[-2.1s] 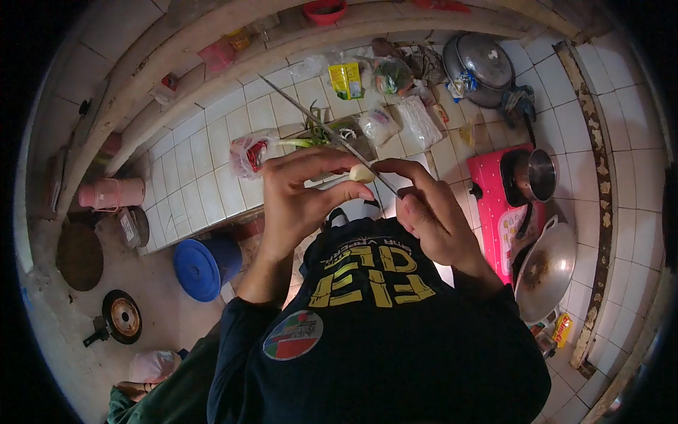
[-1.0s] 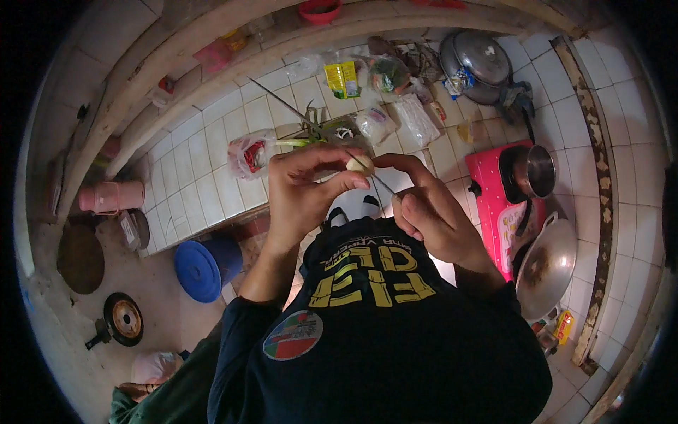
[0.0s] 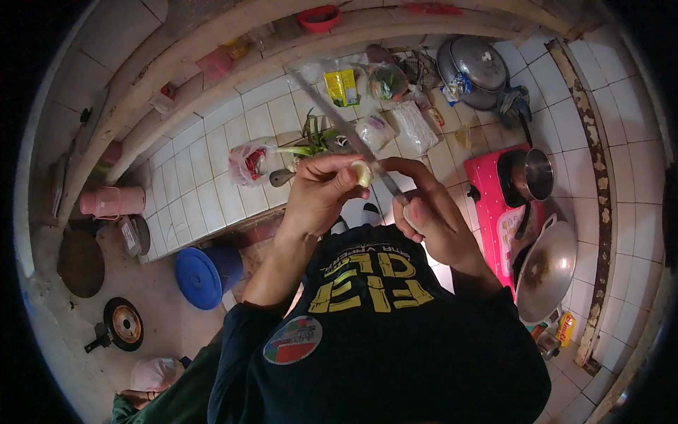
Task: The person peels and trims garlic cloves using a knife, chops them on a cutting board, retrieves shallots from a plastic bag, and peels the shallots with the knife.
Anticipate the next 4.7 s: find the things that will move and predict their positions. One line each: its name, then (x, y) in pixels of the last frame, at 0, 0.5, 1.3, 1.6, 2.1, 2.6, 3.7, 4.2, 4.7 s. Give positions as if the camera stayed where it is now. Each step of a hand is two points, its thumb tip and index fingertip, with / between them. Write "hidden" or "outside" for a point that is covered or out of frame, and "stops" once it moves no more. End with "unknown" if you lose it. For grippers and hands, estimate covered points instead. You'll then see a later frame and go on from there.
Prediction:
large knife with white handle: (362, 148) (351, 158) (347, 156) (368, 142) (372, 146) (371, 148) (383, 160) (382, 156) (375, 155)
left hand: (347, 173)/(360, 160) (352, 176)/(362, 166) (357, 183)/(363, 168) (361, 188)/(370, 168) (337, 158)/(337, 153) (353, 139)/(358, 139) (343, 147)/(344, 142) (366, 137)/(366, 142) (374, 142)/(369, 146)
right hand: (410, 196)/(384, 166) (402, 202)/(386, 169) (399, 210)/(384, 175) (411, 193)/(389, 164) (382, 139)/(369, 151) (379, 141)/(370, 157) (390, 160)/(377, 159) (391, 155)/(380, 164) (383, 155)/(371, 161)

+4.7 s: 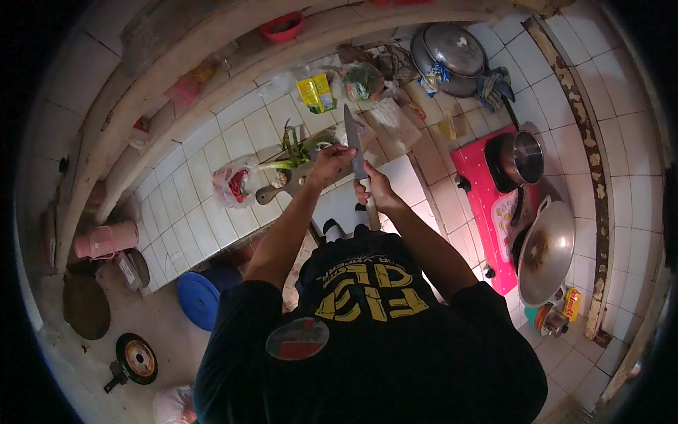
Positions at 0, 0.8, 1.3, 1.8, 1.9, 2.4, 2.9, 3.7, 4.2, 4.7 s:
large knife with white handle: (358, 162) (362, 161) (362, 162) (362, 163) (362, 163) (364, 163) (363, 163) (372, 169) (380, 181) (380, 182)
left hand: (355, 150)/(351, 154) (352, 152)/(353, 152) (354, 148)/(353, 152) (353, 151)/(352, 154) (351, 151)/(355, 155) (353, 153)/(353, 155) (355, 153)/(355, 154) (330, 157)/(326, 160) (321, 151)/(321, 150) (328, 171)/(323, 168)
right hand: (367, 162)/(354, 169) (372, 159)/(355, 173) (370, 159)/(352, 173) (370, 162)/(355, 174) (370, 161)/(355, 174) (373, 159)/(358, 178) (371, 159)/(356, 166) (381, 170)/(370, 171) (385, 181)/(376, 180) (386, 181)/(375, 186)

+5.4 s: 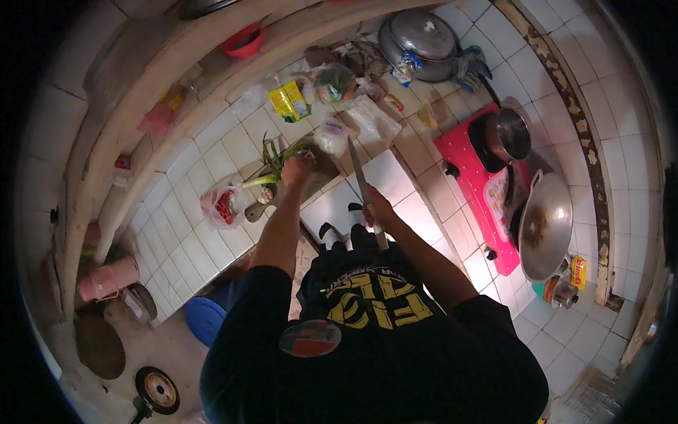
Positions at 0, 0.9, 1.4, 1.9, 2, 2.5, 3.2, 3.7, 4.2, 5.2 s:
large knife with white handle: (362, 185) (358, 195) (359, 198) (358, 196) (358, 195) (358, 196) (345, 177) (328, 230) (342, 184) (309, 265)
slim garlic clove: hidden hidden hidden hidden hidden hidden (320, 193) (334, 206) (324, 216) (326, 232)
left hand: (307, 158)/(304, 162) (293, 179)/(292, 175) (293, 192)/(283, 186) (299, 192)/(291, 188) (299, 191)/(290, 187) (288, 183)/(283, 184) (316, 197)/(308, 180) (321, 219)/(318, 194) (329, 225)/(317, 209) (332, 269)/(300, 229)
right hand: (369, 186)/(359, 190) (365, 195)/(358, 201) (364, 199)/(357, 201) (364, 199)/(358, 196) (364, 200)/(358, 199) (364, 199)/(359, 199) (371, 203)/(349, 176) (374, 251)/(352, 189) (397, 254)/(365, 179) (372, 289)/(341, 214)

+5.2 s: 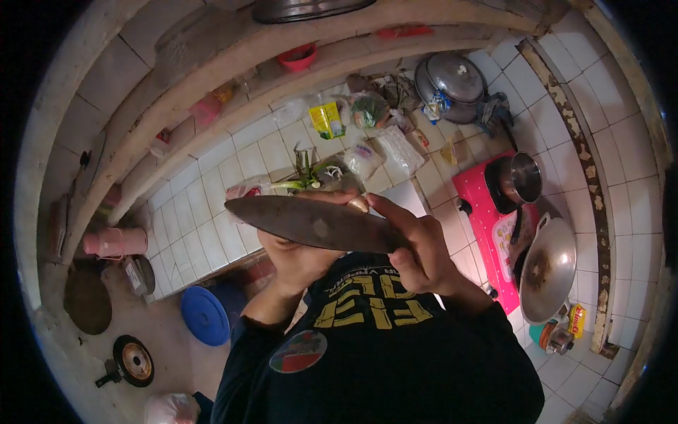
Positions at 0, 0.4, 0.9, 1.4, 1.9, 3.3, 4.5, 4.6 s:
large knife with white handle: (339, 228) (335, 239) (335, 218) (341, 186) (352, 173) (383, 163) (341, 170) (341, 169)
slim garlic clove: (358, 205) (358, 209) hidden hidden hidden (337, 170) (313, 201) (314, 199)
left hand: (357, 236)/(338, 199) (351, 252)/(335, 206) (359, 234)/(343, 213) (362, 225)/(359, 216) (365, 224)/(365, 216) (332, 176)/(344, 156) (311, 208)/(312, 205) (310, 205)/(311, 200)
right hand: (388, 254)/(372, 194) (384, 264)/(370, 194) (383, 252)/(369, 194) (382, 238)/(374, 196) (388, 231)/(385, 198) (413, 193)/(369, 183) (339, 166)/(338, 172) (341, 166)/(339, 174)

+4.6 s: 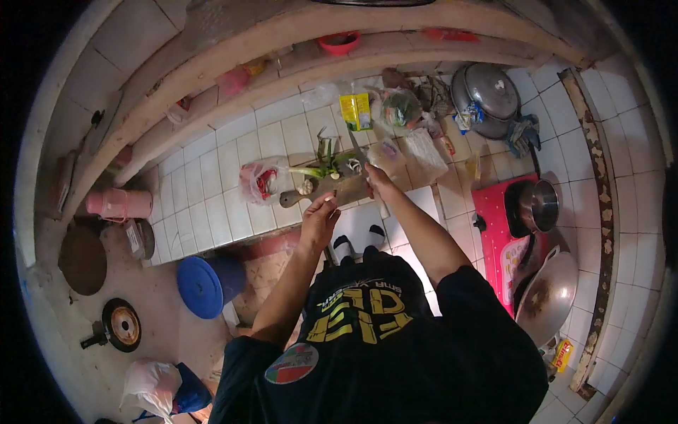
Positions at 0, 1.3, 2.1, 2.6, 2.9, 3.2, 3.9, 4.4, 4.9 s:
large knife with white handle: (364, 164) (421, 200) (405, 202) (407, 208) (407, 211) (403, 210) (401, 203) (412, 206) (404, 207)
slim garlic clove: (334, 193) (403, 220) (392, 222) (388, 227) (388, 229) (388, 230) (386, 222) (384, 217) (381, 217)
left hand: (329, 198)/(331, 194) (405, 238)/(406, 206) (390, 240)/(393, 210) (382, 237)/(390, 215) (384, 239)/(391, 218) (387, 241)/(391, 221) (385, 234)/(387, 216) (377, 222)/(390, 207) (384, 229)/(382, 209)
right hand: (365, 161)/(361, 169) (450, 254)/(413, 217) (438, 257)/(404, 224) (437, 262)/(401, 230) (436, 265)/(401, 232) (429, 261)/(400, 230) (426, 245)/(397, 221) (443, 234)/(398, 223) (433, 242)/(397, 221)

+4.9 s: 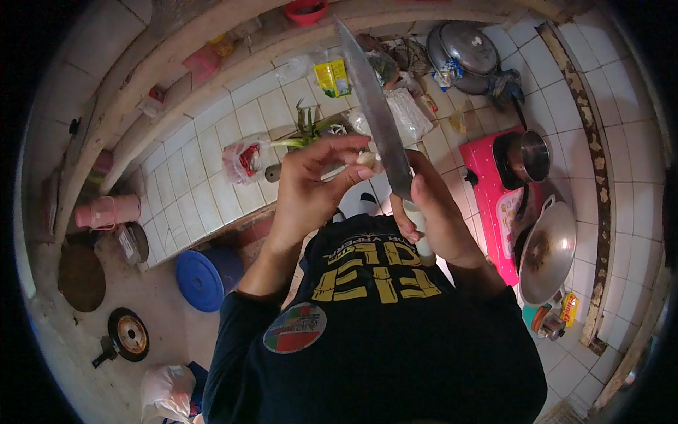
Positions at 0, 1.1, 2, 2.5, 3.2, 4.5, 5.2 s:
large knife with white handle: (389, 143) (392, 146) (355, 137) (347, 137) (370, 169) (423, 153) hidden
slim garlic clove: (367, 159) (364, 162) (317, 162) (316, 161) hidden hidden hidden
left hand: (371, 171)/(366, 151) (358, 163)/(370, 152) (317, 170)/(316, 167) (322, 171)/(319, 171) (322, 155)/(318, 154) (401, 119)/(402, 109) (404, 87)/(404, 80)
right hand: (424, 172)/(384, 162) (426, 167)/(377, 172) (358, 131)/(353, 141) (344, 130)/(344, 140) (368, 164)/(368, 159) (412, 160)/(426, 150) (433, 132)/(448, 124)

